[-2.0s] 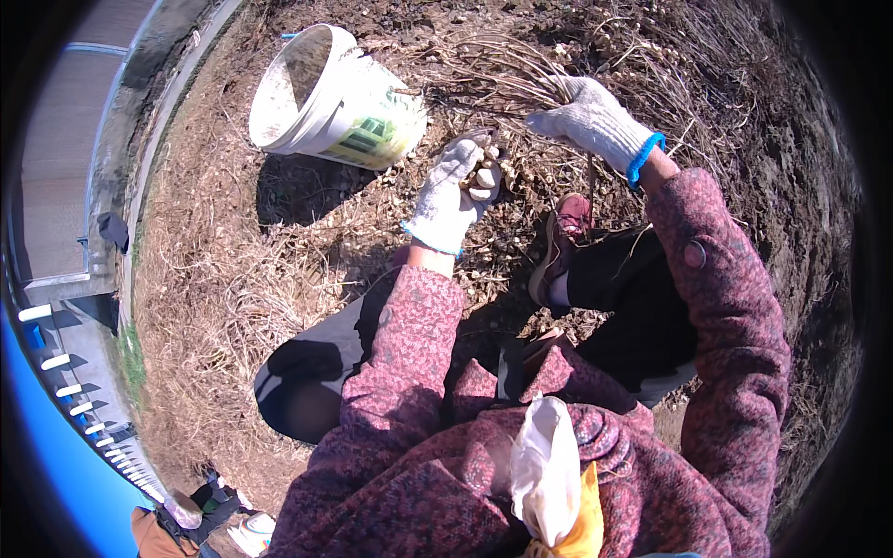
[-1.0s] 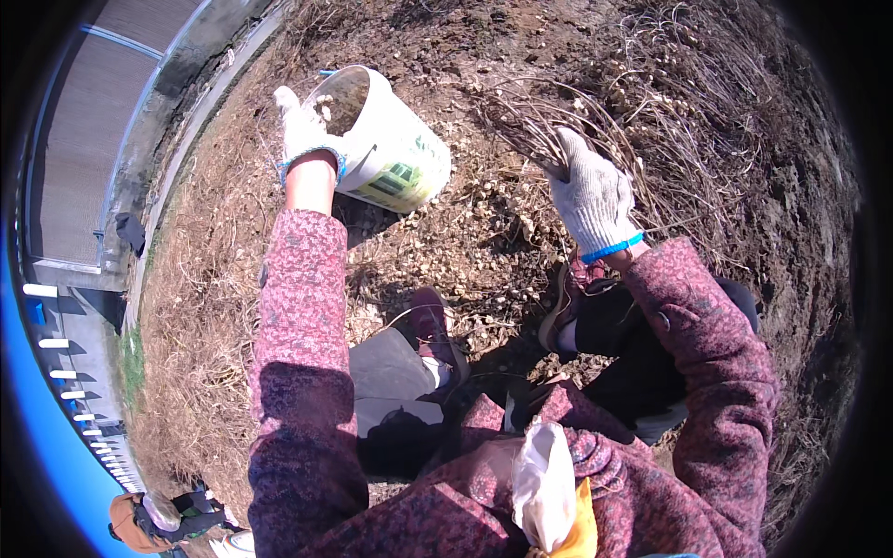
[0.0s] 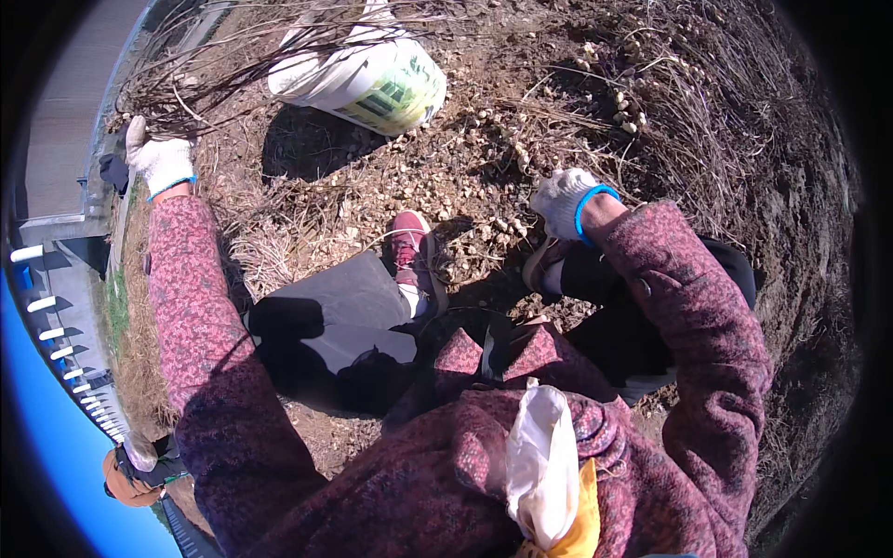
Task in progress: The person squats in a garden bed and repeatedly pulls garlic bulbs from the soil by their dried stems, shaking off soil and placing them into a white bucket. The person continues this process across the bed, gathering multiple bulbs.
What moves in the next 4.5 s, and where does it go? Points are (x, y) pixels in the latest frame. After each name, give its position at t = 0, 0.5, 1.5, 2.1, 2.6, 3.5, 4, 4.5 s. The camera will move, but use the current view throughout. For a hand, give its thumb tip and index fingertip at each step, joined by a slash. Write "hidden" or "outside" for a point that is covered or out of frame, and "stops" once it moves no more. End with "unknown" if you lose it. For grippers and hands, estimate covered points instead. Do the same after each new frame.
bundle of dried stems: (230, 67) (154, 255) (288, 307) hidden hidden hidden hidden hidden
dried plant with bulbs and a long trailing stem: (544, 139) (550, 122) (561, 129) (537, 123) (570, 99) (464, 162) (466, 152) (469, 160)
left hand: (139, 122)/(146, 100) (82, 284)/(85, 273) (268, 326)/(261, 328) (231, 223)/(212, 205) (436, 159)/(457, 162) (434, 177)/(434, 191) (428, 181)/(425, 177) (421, 181)/(436, 189)
right hand: (553, 220)/(548, 209) (590, 138)/(596, 128) (603, 163)/(604, 127) (575, 146)/(578, 144) (597, 137)/(588, 126) (509, 213)/(495, 155) (508, 181)/(509, 161) (507, 182)/(506, 176)

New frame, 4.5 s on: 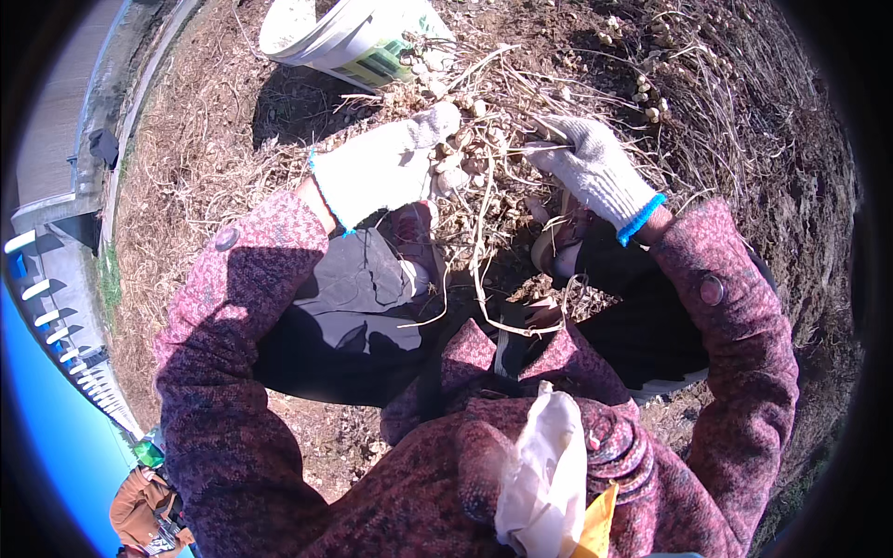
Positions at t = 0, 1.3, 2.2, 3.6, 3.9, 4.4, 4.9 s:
dried plant with bulbs and a long trailing stem: (491, 126) (496, 125) (490, 129) (504, 118) (535, 139) (525, 155) (521, 153)
handful of small pale bulbs: hidden hidden hidden (435, 182) (416, 171) outside hidden
left hand: (432, 146)/(449, 156) (425, 156)/(433, 163) (431, 137)/(442, 143) (449, 161)/(470, 164) (407, 173)/(413, 171) outside (449, 102)/(451, 101)
right hand: (531, 153)/(528, 146) (539, 147)/(534, 132) (534, 158)/(529, 137) (554, 153)/(551, 149) (584, 161)/(592, 152) (575, 174)/(580, 160) (570, 169)/(569, 152)

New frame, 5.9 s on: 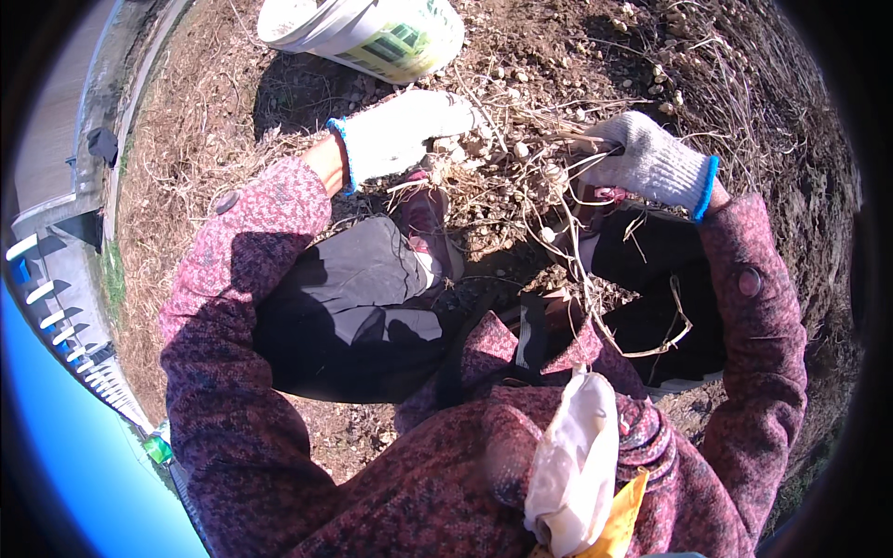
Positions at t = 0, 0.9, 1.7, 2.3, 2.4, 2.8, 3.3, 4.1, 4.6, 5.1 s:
dried plant with bulbs and a long trailing stem: (530, 153) (524, 188) (528, 219) (529, 208) (536, 199) (541, 196) (550, 100) (573, 102) (552, 155) (557, 143)
handful of small pale bulbs: hidden (465, 151) hidden hidden hidden outside hidden hidden hidden hidden
left hand: (468, 136)/(473, 128) (511, 129)/(518, 129) (494, 179)/(503, 174) (495, 180)/(502, 172) (517, 155)/(513, 148) outside outside (433, 24)/(449, 16) (506, 75)/(532, 50) (450, 61)/(459, 37)
right hand: (581, 177)/(585, 160) (583, 205)/(573, 192) (583, 218)/(576, 209) (587, 217)/(579, 210) (590, 208)/(579, 197) (588, 209)/(579, 197) (618, 132)/(606, 108) (644, 137)/(628, 106) (612, 193)/(596, 168) (613, 178)/(602, 153)

